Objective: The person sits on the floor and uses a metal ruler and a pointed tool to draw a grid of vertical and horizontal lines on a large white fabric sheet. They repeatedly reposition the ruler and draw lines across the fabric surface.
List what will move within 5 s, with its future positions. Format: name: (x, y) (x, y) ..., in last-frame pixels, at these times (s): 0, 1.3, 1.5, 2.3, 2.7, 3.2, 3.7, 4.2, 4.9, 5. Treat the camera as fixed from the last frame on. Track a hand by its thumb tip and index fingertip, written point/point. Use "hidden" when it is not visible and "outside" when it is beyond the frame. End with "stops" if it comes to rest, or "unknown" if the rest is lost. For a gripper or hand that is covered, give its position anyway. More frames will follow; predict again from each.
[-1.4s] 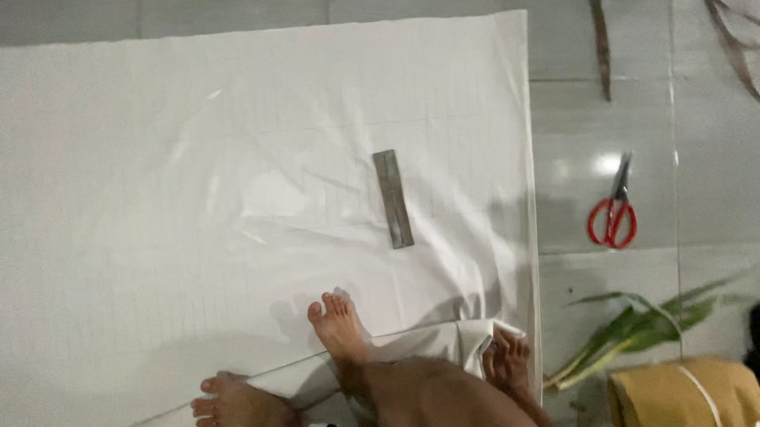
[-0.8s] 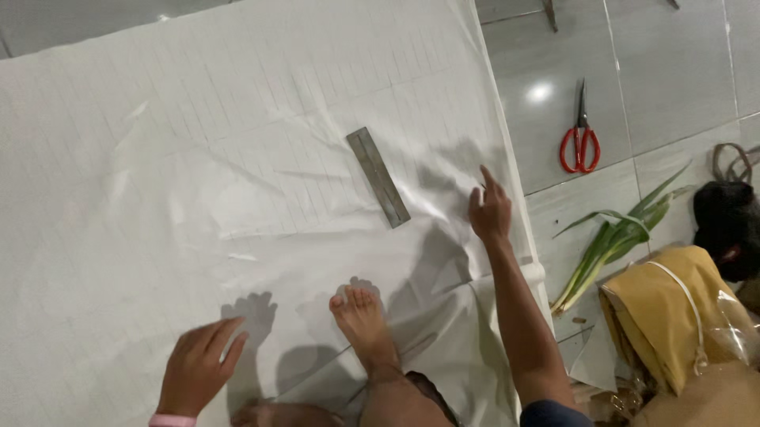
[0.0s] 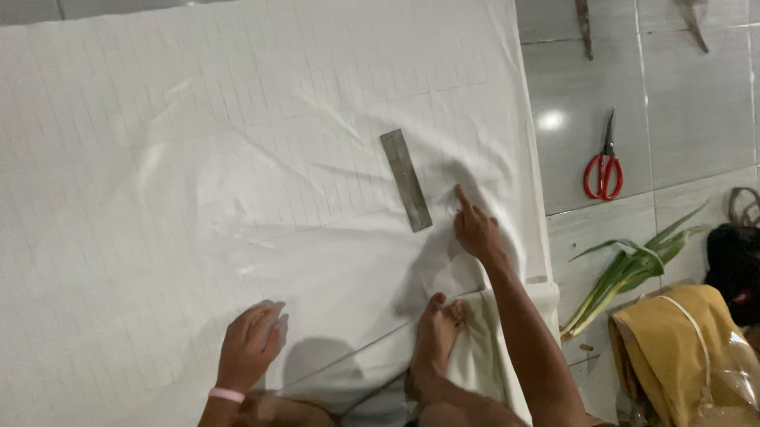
left hand: (276, 325)/(273, 308) (301, 316)/(300, 304) (296, 315)/(293, 304) (215, 259)/(192, 241) (160, 263)/(132, 253) (65, 274)/(42, 271) outside (1, 301)/outside (58, 302)/(44, 293) (51, 307)/(40, 299)
right hand: (458, 213)/(457, 184) (323, 231)/(305, 212) (305, 232)/(289, 213) (258, 238)/(237, 224) (272, 233)/(259, 218) (272, 234)/(263, 220) (277, 226)/(273, 216) outside (109, 226)/(90, 201) (196, 200)/(198, 174)

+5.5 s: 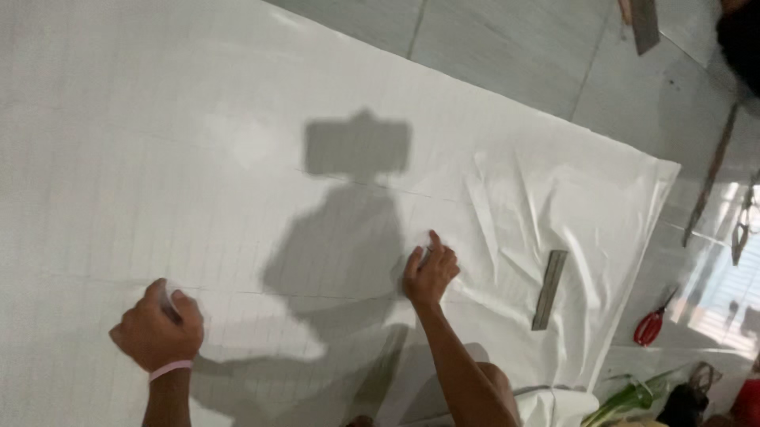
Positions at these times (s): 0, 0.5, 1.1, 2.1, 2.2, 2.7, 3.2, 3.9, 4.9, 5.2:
metal ruler: (549, 291) (549, 291) (540, 285) (462, 303) (423, 306) (356, 329) (361, 332) (360, 331) (386, 314) (426, 294)
left hand: (178, 289)/(164, 285) (205, 311)/(171, 292) (209, 390)/(180, 396) (99, 393)/outside (102, 390)/outside (105, 396)/outside (101, 396)/outside (108, 394)/(76, 356) (188, 388)/(189, 364) (229, 388)/(242, 367)
right hand: (418, 244)/(434, 226) (441, 288)/(459, 267) (520, 310)/(537, 303) (367, 366)/(348, 368) (362, 363)/(351, 358) (373, 360)/(371, 339) (378, 359)/(374, 343) (381, 356)/(379, 339) (403, 346)/(403, 335) (426, 336)/(431, 323)

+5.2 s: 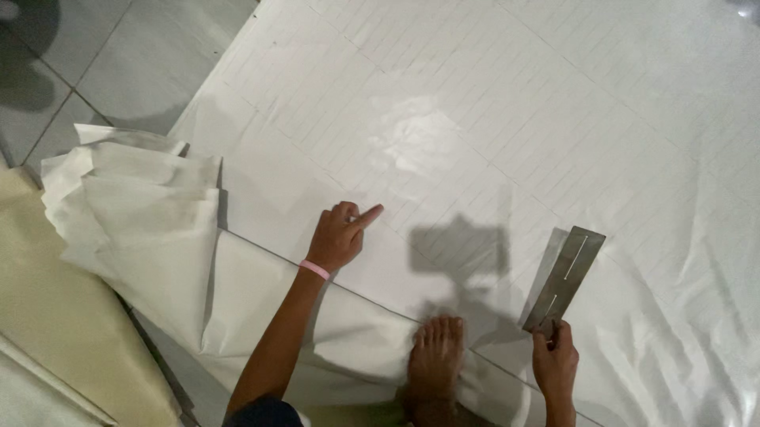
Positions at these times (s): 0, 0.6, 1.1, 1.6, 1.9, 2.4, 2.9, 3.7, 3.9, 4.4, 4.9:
metal ruler: (564, 281) (573, 294) (589, 311) (552, 307) (531, 289) (536, 288) stops
left hand: (357, 224)/(380, 209) (398, 259)/(425, 253) (431, 285)/(457, 281) (479, 306)/(497, 302) (506, 297)/(529, 265) (501, 313)/(535, 276) (503, 314)/(536, 275) (495, 320)/(537, 273) (494, 319)/(536, 273) (493, 318)/(562, 270) (492, 317)/(560, 269)
right hand: (538, 329)/(548, 322) (540, 339)/(550, 332) (555, 355)/(561, 349) (514, 348)/(557, 328) (493, 337)/(536, 310) (491, 336)/(533, 311) (491, 335)/(532, 309) (490, 334)/(534, 309) (506, 333)/(544, 312) (615, 301)/(609, 289) (591, 287)/(593, 274)

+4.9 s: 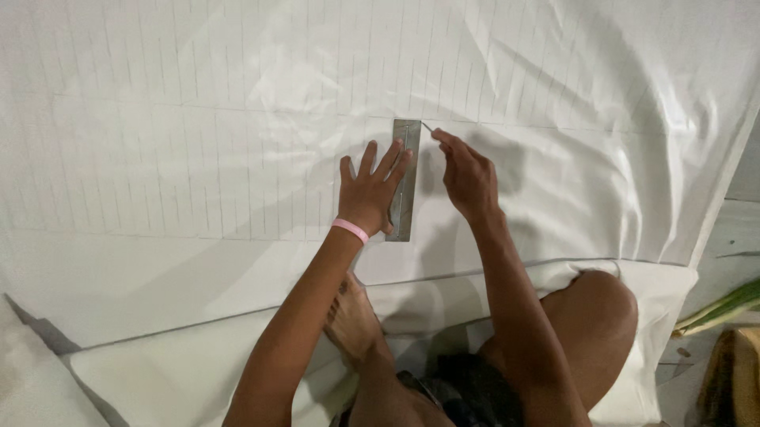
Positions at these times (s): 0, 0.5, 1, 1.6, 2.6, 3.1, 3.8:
metal ruler: (403, 180) (403, 179) (405, 178) (430, 180) stops
thin pointed marking tool: (429, 128) (397, 247) (417, 233) (446, 214) (461, 205) (466, 184) hidden
left hand: (388, 237)/(410, 152) (388, 235)/(408, 152) (389, 234)/(401, 150) (410, 238)/(432, 167) stops
right hand: (443, 150)/(436, 137) (421, 264)/(409, 257) (446, 188)/(436, 174) (467, 231)/(458, 217) (487, 218)/(479, 209) (490, 197)/(482, 188) (445, 240)/(440, 227)

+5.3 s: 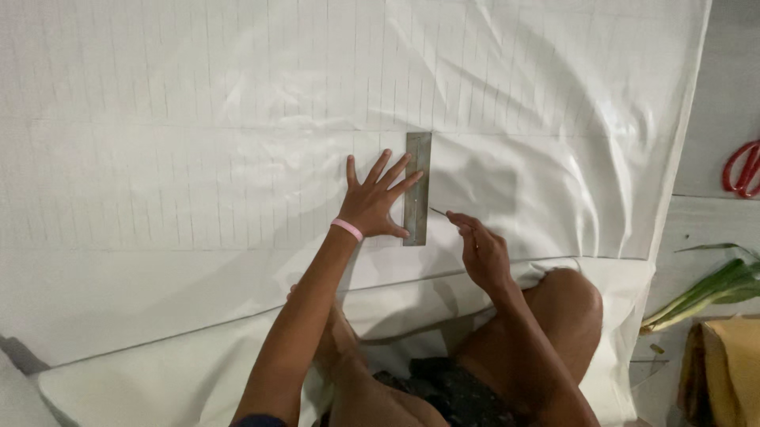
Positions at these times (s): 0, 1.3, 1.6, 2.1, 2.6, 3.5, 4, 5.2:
metal ruler: (417, 189) (414, 191) (415, 191) (415, 191) (414, 190) (435, 192) stops
thin pointed marking tool: (439, 212) (439, 141) (428, 186) (410, 256) (425, 241) (455, 212) (455, 206) (454, 247)
left hand: (405, 242)/(420, 175) (401, 246)/(418, 179) (401, 246)/(419, 179) (400, 247)/(418, 179) (400, 244)/(408, 165) (421, 246)/(439, 180) stops
right hand: (464, 224)/(453, 214) (454, 158)/(448, 148) (436, 203)/(430, 189) (432, 264)/(419, 261) (439, 189)/(429, 175) (475, 228)/(467, 215) (477, 218)/(468, 208) (475, 258)/(461, 249)

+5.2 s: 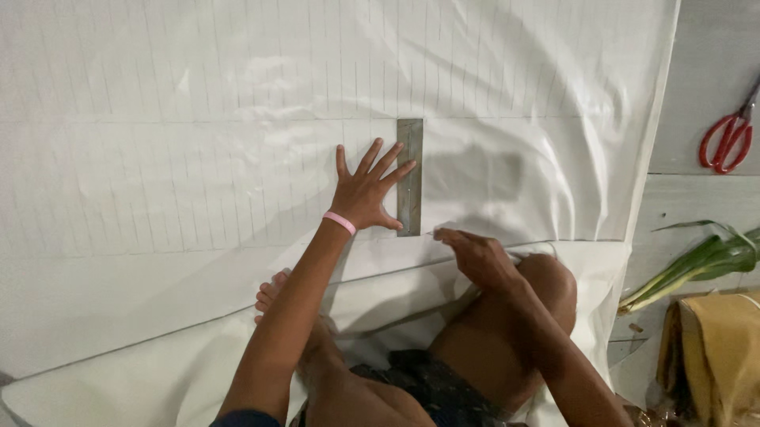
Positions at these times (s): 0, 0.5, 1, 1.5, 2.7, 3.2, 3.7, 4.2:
metal ruler: (410, 177) (407, 178) (430, 178) (430, 179) (430, 178) (428, 178) (452, 176) (453, 178)
thin pointed marking tool: (430, 232) (440, 215) (451, 197) (455, 193) (442, 239) (457, 220) (472, 199) (473, 199)
left hand: (397, 234)/(413, 164) (397, 235)/(403, 156) (418, 235)/(435, 167) (418, 234)/(435, 166) (420, 233)/(434, 164) (420, 234)/(424, 156) (440, 232)/(458, 163) (440, 236)/(458, 166)
right hand: (451, 243)/(436, 234) (424, 235)/(412, 226) (477, 213)/(465, 201) (482, 205)/(470, 194) (464, 253)/(446, 242) (444, 225)/(432, 211) (497, 214)/(486, 201) (498, 212)/(487, 201)

